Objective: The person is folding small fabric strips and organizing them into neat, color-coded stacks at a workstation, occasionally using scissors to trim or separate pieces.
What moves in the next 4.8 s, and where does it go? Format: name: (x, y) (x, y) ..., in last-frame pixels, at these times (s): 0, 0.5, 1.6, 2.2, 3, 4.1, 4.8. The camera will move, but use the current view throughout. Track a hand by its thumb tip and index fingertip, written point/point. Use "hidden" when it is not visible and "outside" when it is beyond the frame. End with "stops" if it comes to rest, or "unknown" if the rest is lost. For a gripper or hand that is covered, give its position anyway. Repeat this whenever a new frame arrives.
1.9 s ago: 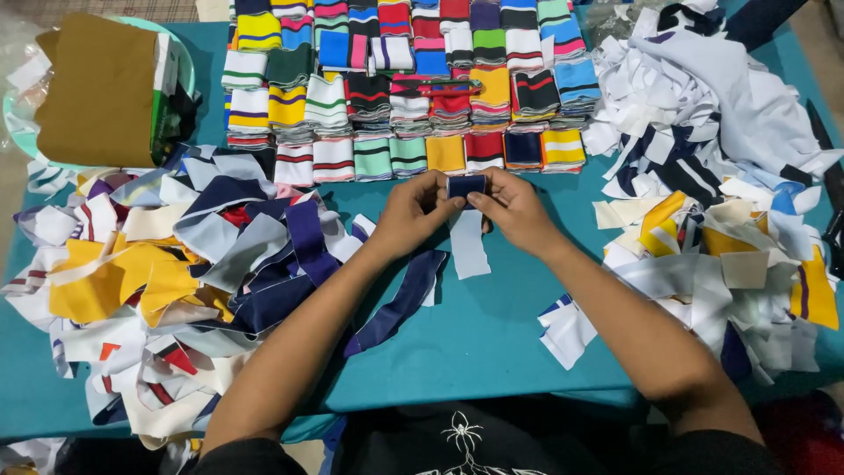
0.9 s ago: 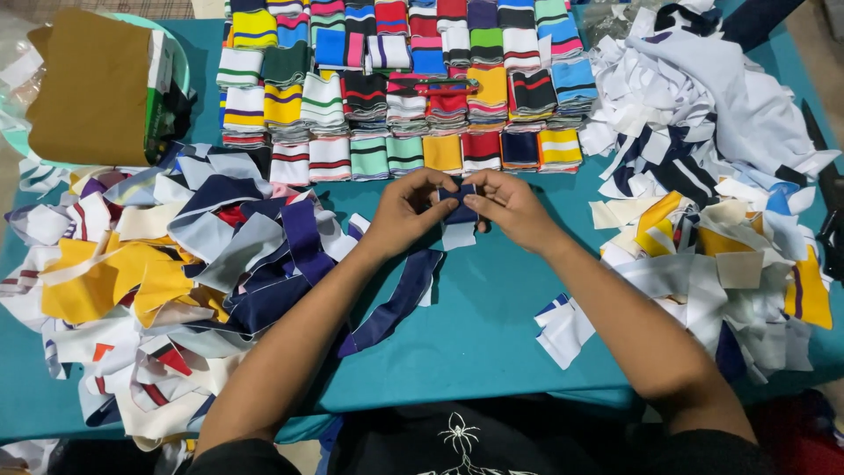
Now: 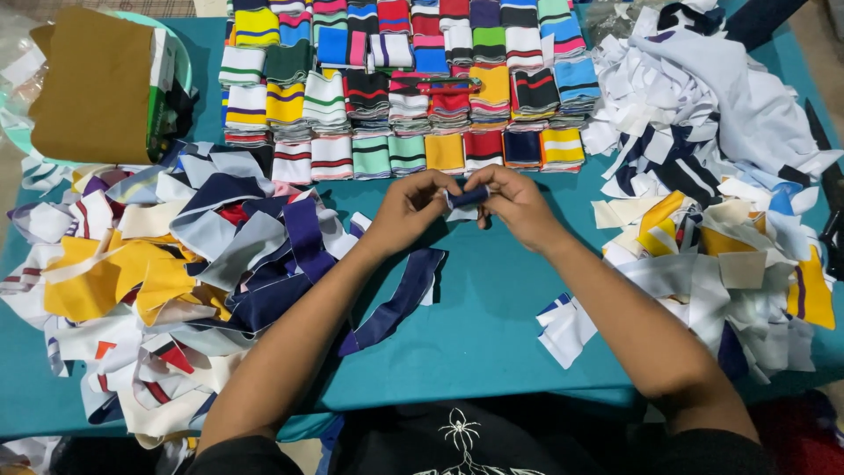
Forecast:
navy and pale blue fabric strip: (467, 199) (467, 205) (462, 197) (520, 142) (476, 147) (483, 145) (483, 145)
navy and pale blue fabric strip: (646, 150) (646, 150) (646, 150) (646, 150) (646, 150) (646, 150) (619, 164)
left hand: (448, 199)/(460, 190) (463, 214)/(464, 179) (461, 209)/(457, 193) (462, 207)/(459, 195) (461, 208)/(460, 199) (458, 203)/(458, 196) (457, 202)/(458, 196)
right hand: (481, 196)/(468, 188) (464, 203)/(462, 190) (474, 202)/(472, 191) (533, 141)/(534, 131) (493, 140)/(498, 130) (497, 186)/(503, 184) (629, 158)/(633, 157)

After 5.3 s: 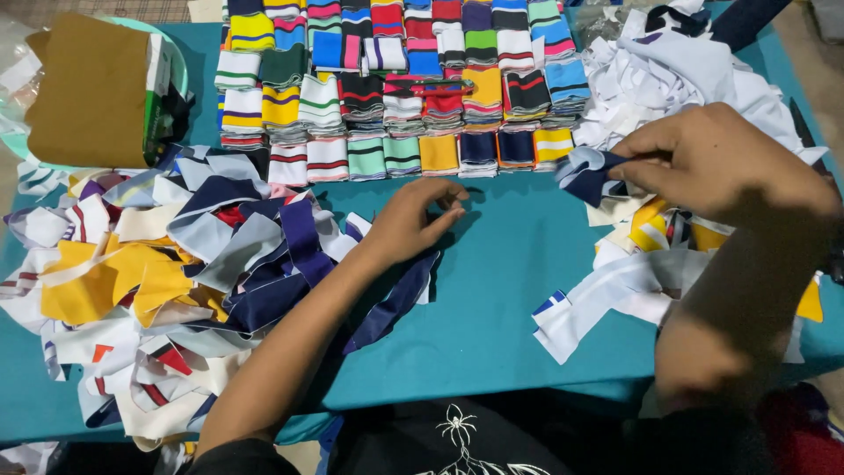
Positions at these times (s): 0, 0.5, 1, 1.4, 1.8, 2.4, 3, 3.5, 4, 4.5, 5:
navy and pale blue fabric strip: (592, 174) (513, 200) (500, 182) (443, 188) (476, 154) (467, 159) (442, 169) (403, 176) (404, 208) (406, 191) (418, 174)
red and green thread snips: (433, 87) (433, 87) (433, 87) (433, 87) (433, 87) (433, 87) (433, 87) (433, 87) (429, 88) (454, 67) (491, 138)
left hand: (463, 210)/(467, 202) (487, 226)/(458, 229) (428, 267)/(440, 252) (454, 193)/(461, 172) (426, 191)/(429, 143) (457, 197)/(452, 123) (393, 152)/(431, 138) (411, 160)/(433, 143) (425, 169)/(437, 150) (407, 177)/(439, 156) (438, 174)/(450, 130)
right hand: (620, 170)/(612, 165) (563, 166)/(567, 196) (584, 131)/(573, 131) (518, 200)/(491, 131) (533, 123)/(523, 120) (518, 135)/(486, 71) (524, 103)/(508, 100) (478, 86)/(460, 66) (451, 98)/(435, 74) (475, 81)/(471, 62) (536, 146)/(515, 159)

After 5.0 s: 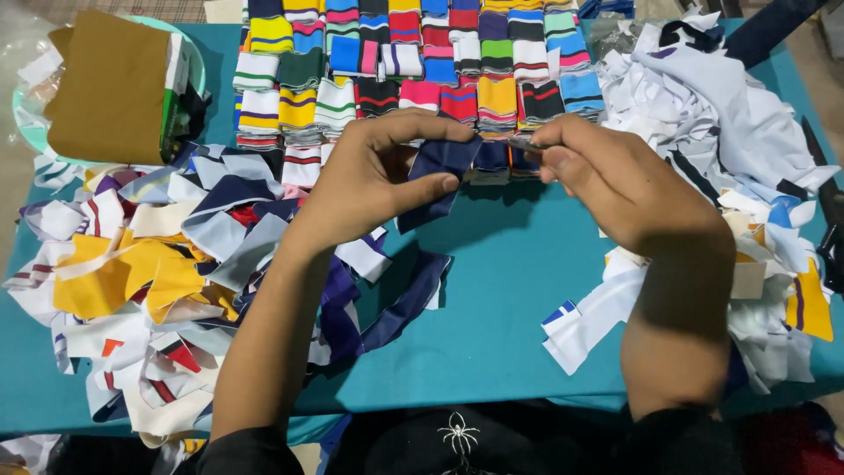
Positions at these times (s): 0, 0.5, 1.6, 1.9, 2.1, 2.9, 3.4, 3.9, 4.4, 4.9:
navy and pale blue fabric strip: (437, 178) (443, 163) (452, 166) (455, 164) (454, 162) (446, 158) (460, 156) (457, 162) (457, 160) (452, 156)
red and green thread snips: (525, 145) (504, 171) (484, 169) (483, 168) (486, 166) (509, 169) (505, 176) (500, 172) (487, 171) (492, 173)
left hand: (458, 178)/(472, 135) (467, 178)/(470, 108) (469, 185)/(472, 108) (471, 186)/(477, 108) (471, 184)/(476, 108) (461, 184)/(461, 102) (479, 190)/(480, 106) (477, 190)/(480, 107) (476, 190)/(476, 106) (470, 189)/(467, 99)
right hand: (557, 154)/(533, 166) (538, 168)/(522, 198) (506, 159)/(508, 208) (504, 161)/(514, 206) (501, 158)/(518, 205) (520, 154)/(509, 200) (533, 172)/(530, 220) (525, 169)/(521, 216) (504, 164)/(524, 212) (509, 156)/(505, 209)

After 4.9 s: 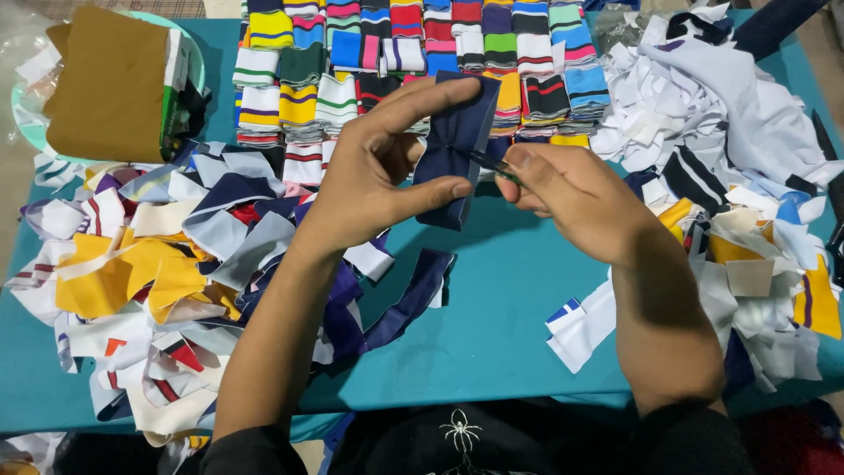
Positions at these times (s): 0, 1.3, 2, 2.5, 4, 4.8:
navy and pale blue fabric strip: (455, 150) (469, 147) (468, 143) (451, 138) (452, 129) (452, 128)
red and green thread snips: (498, 168) (505, 173) (501, 166) (476, 154) (488, 158) (479, 158)
left hand: (473, 185)/(471, 92) (488, 195)/(488, 86) (486, 192)/(481, 84) (466, 184)/(456, 68) (472, 195)/(457, 60) (476, 199)/(459, 60)
right hand: (513, 150)/(509, 204) (532, 168)/(523, 217) (519, 159)/(525, 209) (486, 142)/(492, 191) (502, 147)/(512, 201) (486, 147)/(500, 197)

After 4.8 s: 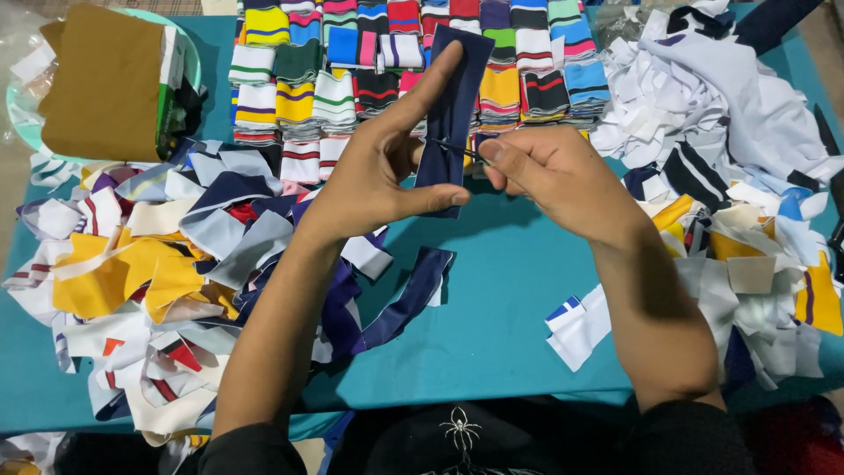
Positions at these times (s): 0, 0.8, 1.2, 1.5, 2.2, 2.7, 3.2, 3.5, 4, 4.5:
navy and pale blue fabric strip: (450, 125) (450, 125) (452, 125) (446, 155) (478, 187) (476, 189) (449, 177) (459, 163) (470, 172) (476, 170)
red and green thread snips: (477, 156) (509, 164) (484, 158) (542, 154) (534, 108) (533, 103) (537, 133) (499, 156) (528, 119) (534, 104)
left hand: (475, 197)/(457, 56) (481, 191)/(452, 45) (483, 187)/(461, 51) (442, 130)/(444, 65) (470, 180)/(460, 155) (468, 196)/(490, 171) (457, 177)/(482, 124) (455, 178)/(478, 95) (472, 189)/(483, 76) (504, 191)/(500, 169)
right hand: (484, 144)/(499, 194) (524, 147)/(529, 204) (499, 152)/(500, 191) (516, 160)/(541, 177) (504, 127)/(508, 125) (503, 122)/(506, 126) (533, 141)/(513, 160) (507, 149)/(507, 195) (482, 147)/(530, 171) (486, 122)/(497, 140)

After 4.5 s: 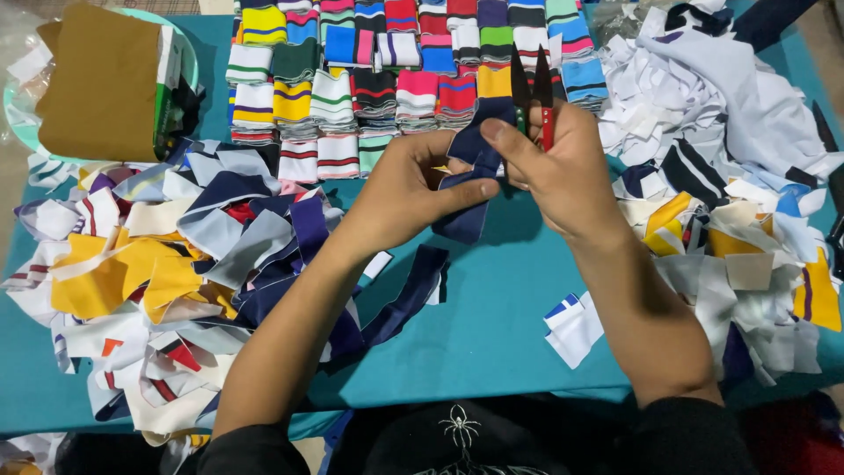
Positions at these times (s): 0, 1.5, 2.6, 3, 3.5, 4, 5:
navy and pale blue fabric strip: (475, 169) (478, 177) (429, 198) (431, 199) (457, 172) (463, 177) (459, 163)
red and green thread snips: (533, 103) (535, 142) (542, 102) (482, 68) (470, 84) stops
left hand: (503, 190)/(499, 168) (443, 157)/(458, 156) (413, 172)/(459, 163) (417, 169)/(452, 164) (463, 132)/(469, 132) (469, 139)/(475, 133) (463, 140)/(464, 125)
right hand: (485, 121)/(496, 139) (510, 171)/(517, 168) (535, 123)/(534, 97) (479, 88)/(478, 21) (474, 141)/(480, 132) (474, 152)/(471, 136) (470, 123)/(457, 120)

